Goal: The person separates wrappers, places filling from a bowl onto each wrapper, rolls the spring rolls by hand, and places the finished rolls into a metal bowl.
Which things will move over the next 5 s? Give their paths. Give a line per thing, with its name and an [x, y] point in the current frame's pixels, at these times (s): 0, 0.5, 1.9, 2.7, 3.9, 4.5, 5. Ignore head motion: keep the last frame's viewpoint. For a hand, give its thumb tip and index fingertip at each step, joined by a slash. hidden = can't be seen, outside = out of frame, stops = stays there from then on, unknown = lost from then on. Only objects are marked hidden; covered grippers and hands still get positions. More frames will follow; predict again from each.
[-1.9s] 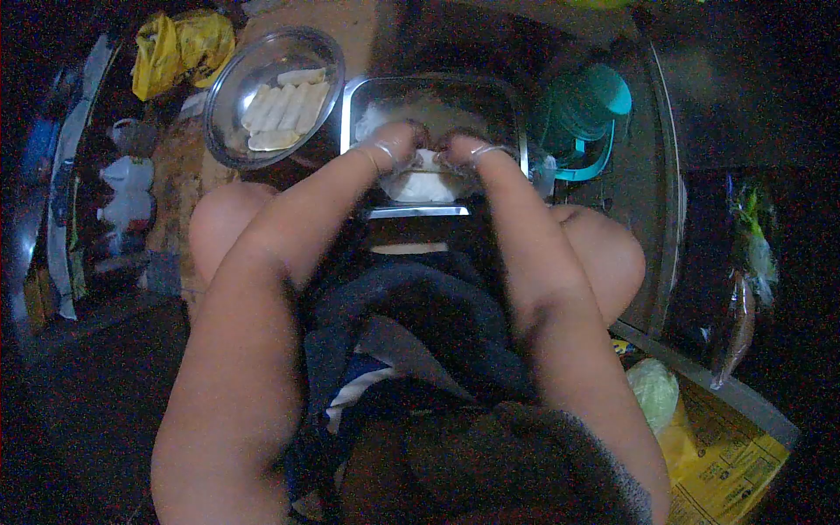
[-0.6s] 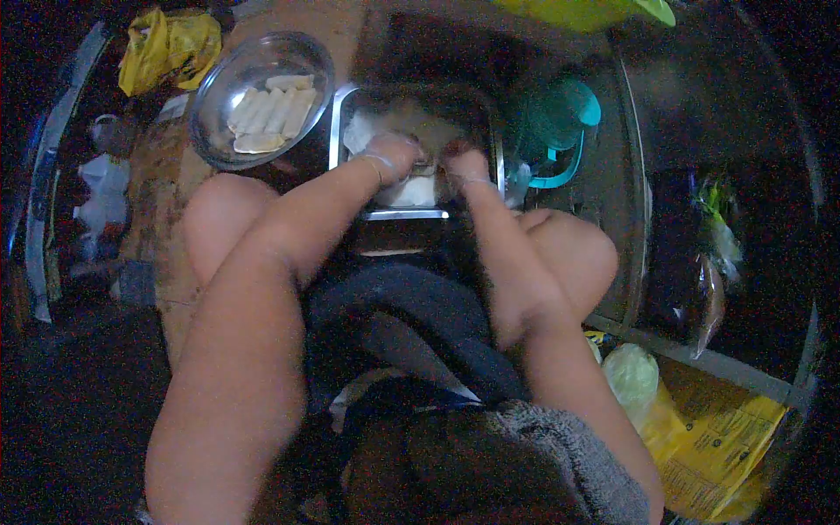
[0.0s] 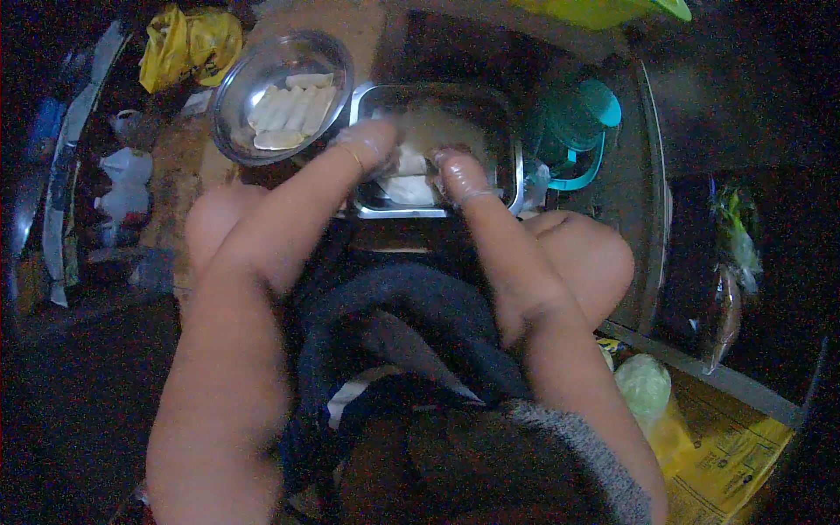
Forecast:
hand-rolled spring roll: [412, 161] [424, 159] [422, 155] [438, 156] [431, 152] [438, 147] [439, 148]
left hand: [393, 148]/[389, 143] [408, 153]/[407, 147] [402, 149]/[392, 148] [421, 155]/[424, 148] [420, 154]/[422, 145] [428, 152]/[421, 133] [431, 154]/[430, 135]
right hand: [429, 171]/[432, 162] [444, 165]/[442, 163] [448, 162]/[443, 157] [450, 157]/[454, 148] [447, 148]/[449, 147] [455, 153]/[453, 142] [454, 151]/[455, 140]

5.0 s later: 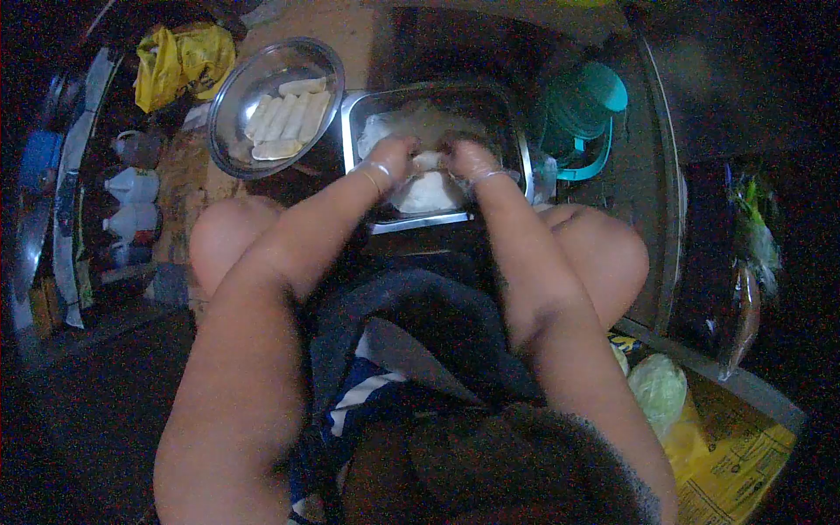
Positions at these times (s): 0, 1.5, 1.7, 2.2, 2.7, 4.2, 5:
hand-rolled spring roll: [428, 160] [448, 126] [451, 126] [418, 117] [414, 115] [254, 78] [259, 87]
left hand: [419, 169]/[416, 148] [436, 126]/[418, 123] [455, 120]/[452, 126] [350, 128]/[366, 127] [371, 123]/[370, 120] [229, 70]/[224, 59] [229, 59]/[227, 57]
right hand: [445, 161]/[447, 149] [462, 111]/[472, 93] [515, 86]/[499, 61] [398, 124]/[392, 107] [389, 126]/[385, 108] [342, 42]/[351, 37] [353, 38]/[356, 36]

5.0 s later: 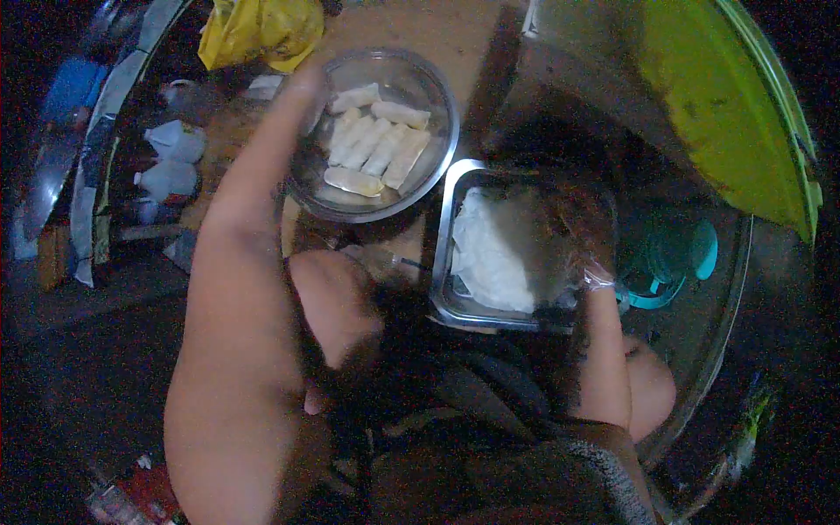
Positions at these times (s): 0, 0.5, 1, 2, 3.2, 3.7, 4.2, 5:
stack of white wrappers: [508, 249] [508, 249] [508, 249] [503, 336] [490, 385] [447, 303] [405, 268] [408, 278]
left hand: [332, 86]/[328, 79] [231, 78]/[227, 76] outside [542, 409]/[538, 378] [532, 463]/[519, 429] [436, 464]/[445, 429] [430, 336]/[408, 306] [493, 393]/[458, 354]
right hand: [560, 210]/[557, 195] [615, 282]/[612, 270] [656, 423]/[664, 408] [502, 392]/[521, 369] [560, 471]/[522, 457] [604, 349]/[612, 328] [592, 332]/[604, 313] [617, 350]/[612, 329]

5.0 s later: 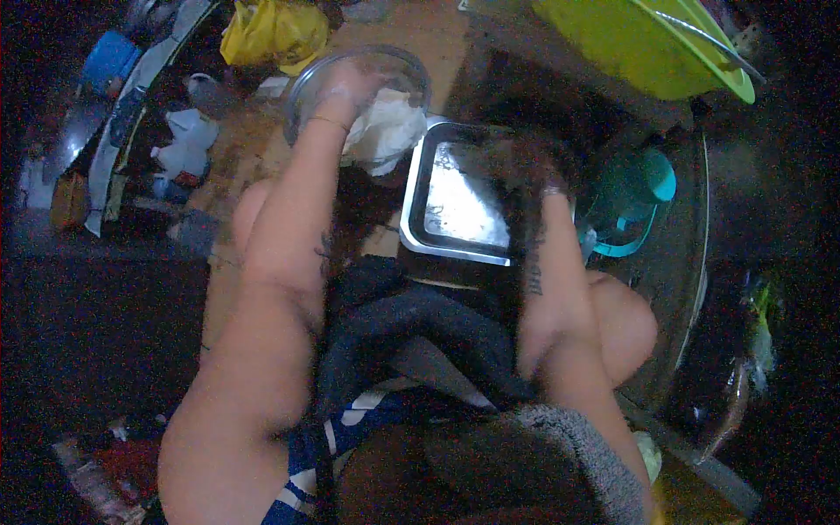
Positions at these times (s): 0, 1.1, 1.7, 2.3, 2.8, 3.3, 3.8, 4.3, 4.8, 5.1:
thin white wrapper sheet: hidden hidden hidden hidden hidden [442, 128] [468, 118] [436, 119] [453, 126] [458, 120]
left hand: [392, 78]/[375, 69] [433, 140]/[434, 126] [415, 130]/[414, 125] [356, 127]/[349, 119] [357, 71]/[358, 73] [378, 69]/[401, 63] [395, 90]/[395, 76] [394, 77]/[398, 63] [440, 86]/[444, 72] [421, 69]/[425, 59]
right hand: [519, 137]/[516, 135] [490, 165]/[497, 145] [470, 177]/[491, 152] [501, 158]/[512, 156] [512, 133]/[520, 131] [482, 135]/[468, 132] [508, 123]/[518, 110] [484, 130]/[483, 125] [483, 129]/[467, 122] [539, 130]/[513, 106]

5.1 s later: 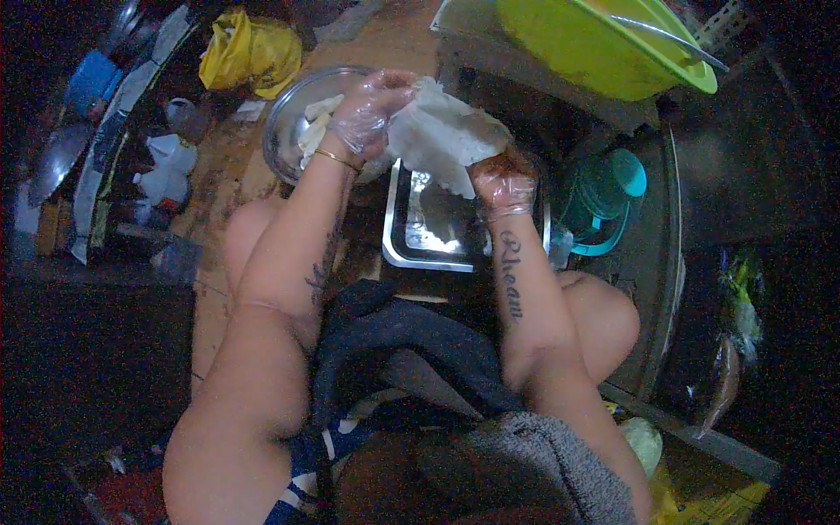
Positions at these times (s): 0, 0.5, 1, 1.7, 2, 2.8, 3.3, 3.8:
thin white wrapper sheet: [441, 135] [423, 107] [346, 85] [222, 94] [272, 134] [367, 148] stops
round white wrapper: hidden [509, 122] [519, 144] hidden hidden [545, 182] [546, 167] [442, 211]
left hand: [411, 90]/[413, 80] [372, 67]/[370, 54] [321, 55]/[324, 41] [208, 59]/[232, 42] [253, 79]/[268, 67] [438, 173]/[433, 172] [451, 164]/[444, 163] [395, 91]/[386, 84]
right hand: [517, 139]/[493, 119] [540, 144]/[520, 120] [549, 142]/[531, 122] [318, 79]/[291, 104] [348, 107]/[325, 110] [570, 150]/[567, 154] [569, 150]/[566, 152] [478, 175]/[486, 167]

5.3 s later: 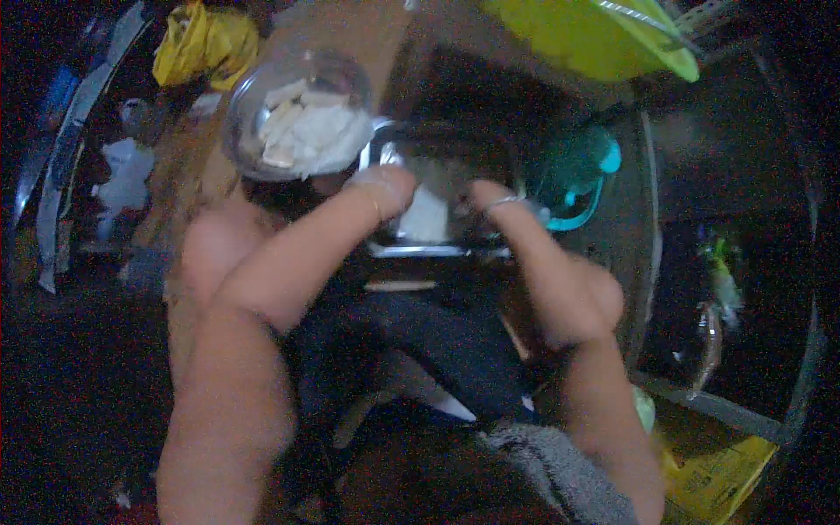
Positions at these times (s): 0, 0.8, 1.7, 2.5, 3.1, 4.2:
round white wrapper: [434, 203] [417, 213] stops
metal serving spoon: hidden outside [581, 2] hidden hidden hidden
handful of orange filling: hidden hidden hidden outside hidden [667, 33]
left hand: [403, 196]/[399, 191] [273, 127]/[269, 117] [299, 107]/[298, 99] [465, 30]/outside [368, 76]/[375, 77] [352, 146]/[350, 131]
right hand: [461, 213]/[463, 206] [525, 4]/[529, 6] [492, 12]/[479, 7] outside unknown

